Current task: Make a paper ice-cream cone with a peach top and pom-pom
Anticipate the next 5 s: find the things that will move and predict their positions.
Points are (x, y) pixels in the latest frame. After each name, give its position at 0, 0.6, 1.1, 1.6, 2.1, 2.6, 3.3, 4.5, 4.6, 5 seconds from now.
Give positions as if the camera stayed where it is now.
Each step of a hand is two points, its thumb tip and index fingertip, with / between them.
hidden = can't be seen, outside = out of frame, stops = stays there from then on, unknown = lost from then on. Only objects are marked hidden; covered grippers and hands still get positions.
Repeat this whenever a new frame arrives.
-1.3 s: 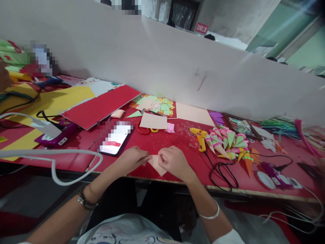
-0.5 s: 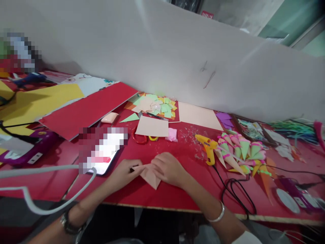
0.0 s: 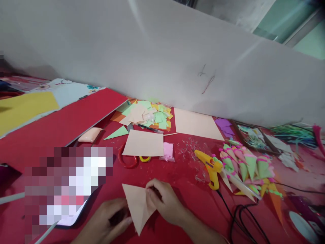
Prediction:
folded peach paper square: (138, 205) (146, 185) (156, 189) (154, 187) (154, 190) (155, 178) (150, 169) (156, 172) (156, 173) (156, 177)
left hand: (133, 219)/(137, 213) (146, 202)/(144, 210) (158, 200)/(152, 203) (155, 197)/(152, 201) (153, 192)/(156, 190) (142, 172)/(135, 184) (128, 164)/(132, 173) (152, 183)/(151, 191) (152, 184)/(150, 191) (155, 187)/(157, 190)
right hand: (149, 192)/(146, 195) (153, 185)/(151, 174) (150, 203)/(162, 186) (151, 205)/(159, 191) (156, 196)/(158, 190) (173, 175)/(169, 165) (170, 179)/(164, 180) (161, 180)/(159, 182) (161, 182)/(159, 183) (158, 186)/(155, 190)

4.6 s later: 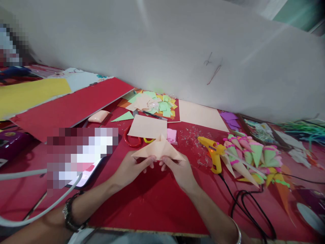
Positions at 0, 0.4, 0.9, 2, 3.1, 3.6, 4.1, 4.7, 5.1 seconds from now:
folded peach paper square: (159, 149) (159, 153) (155, 152) (158, 158) (155, 157) (151, 166) (147, 166) (153, 169) (155, 168)
left hand: (155, 157)/(153, 165) (157, 161)/(159, 165) (156, 160)/(159, 164) (161, 172)/(166, 159) (133, 153)/(131, 137) (139, 160)/(141, 143) (143, 176)/(135, 152) (150, 169)/(145, 176) (151, 168)/(144, 181)
right hand: (163, 157)/(162, 159) (160, 159)/(157, 163) (159, 161)/(158, 161) (158, 164)/(155, 161) (164, 156)/(164, 159) (158, 164)/(156, 161) (156, 164)/(158, 163) (155, 167)/(156, 167) (158, 165)/(161, 167)

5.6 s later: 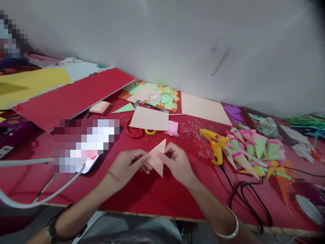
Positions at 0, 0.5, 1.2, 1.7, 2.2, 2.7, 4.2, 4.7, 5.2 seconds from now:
folded peach paper square: (157, 157) (159, 157) (159, 162) (158, 160) (150, 154) (152, 156) (155, 161) (159, 152) (160, 150)
left hand: (152, 156)/(151, 163) (151, 157)/(147, 168) (154, 158)/(147, 170) (153, 157)/(148, 178) (146, 154)/(145, 172) (147, 157)/(147, 175) (150, 155)/(149, 170) (153, 158)/(157, 170) (158, 160)/(157, 174)
right hand: (159, 154)/(165, 157) (159, 152)/(160, 145) (157, 155)/(152, 168) (159, 155)/(153, 166) (156, 165)/(149, 153) (154, 163)/(151, 157) (161, 161)/(150, 159) (159, 156)/(159, 164) (159, 154)/(163, 142)

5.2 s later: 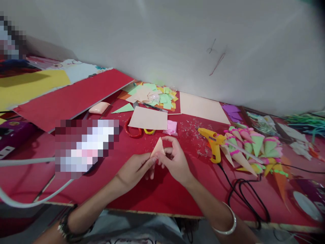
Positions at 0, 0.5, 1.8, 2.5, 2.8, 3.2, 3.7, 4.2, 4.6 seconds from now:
folded peach paper square: (158, 149) (158, 152) (157, 148) (153, 147) (146, 151) (143, 151) (142, 145) (137, 143) (137, 143)
rectangular peach paper sheet: (149, 119) (149, 119) (149, 119) (149, 119) (149, 119) (146, 115) (166, 141) (166, 162) (166, 164)
left hand: (157, 158)/(156, 172) (152, 158)/(153, 169) (152, 159)/(148, 172) (150, 161)/(143, 176) (142, 161)/(136, 177) (138, 157)/(130, 168) (140, 150)/(131, 159) (143, 153)/(141, 152) (149, 178)/(158, 158)
right hand: (158, 153)/(162, 141) (159, 151)/(156, 160) (154, 155)/(154, 163) (158, 148)/(157, 165) (153, 138)/(156, 138) (160, 120)/(159, 123) (183, 154)/(190, 132) (186, 175)/(177, 171) (184, 176)/(176, 177)

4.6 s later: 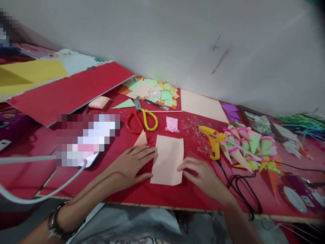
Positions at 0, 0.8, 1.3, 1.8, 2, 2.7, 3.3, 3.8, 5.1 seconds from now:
rectangular peach paper sheet: (168, 160) (163, 154) (163, 154) (163, 155) (163, 155) (163, 154) (163, 155) (163, 155) (166, 153)
left hand: (151, 174)/(159, 154) (158, 173)/(158, 148) (124, 137)/(117, 115) (155, 165)/(161, 147) (157, 166)/(160, 149) (158, 170)/(160, 149) (157, 171)/(160, 146) (156, 172)/(160, 152) (154, 177)/(161, 152)
right hand: (185, 171)/(177, 172) (163, 150)/(166, 153) (164, 149)/(166, 151) (164, 149)/(166, 152) (163, 149)/(167, 151) (162, 148)/(166, 151) (163, 148)/(166, 151) (161, 147)/(165, 151) (169, 181)/(157, 174)

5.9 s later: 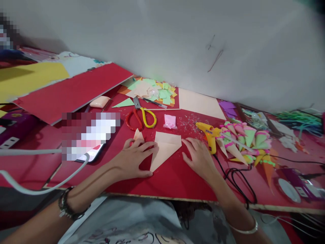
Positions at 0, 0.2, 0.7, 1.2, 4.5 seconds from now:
rectangular peach paper sheet: (164, 149) (163, 148) (166, 152) (162, 180) (155, 156)
left hand: (153, 171)/(160, 147) (152, 173)/(160, 147) (158, 154)/(161, 154) (159, 163)/(161, 164) unknown
right hand: (186, 153)/(182, 140) (177, 154)/(176, 135) (176, 158)/(175, 140) (179, 165)/(167, 160) (163, 165)/(165, 164)

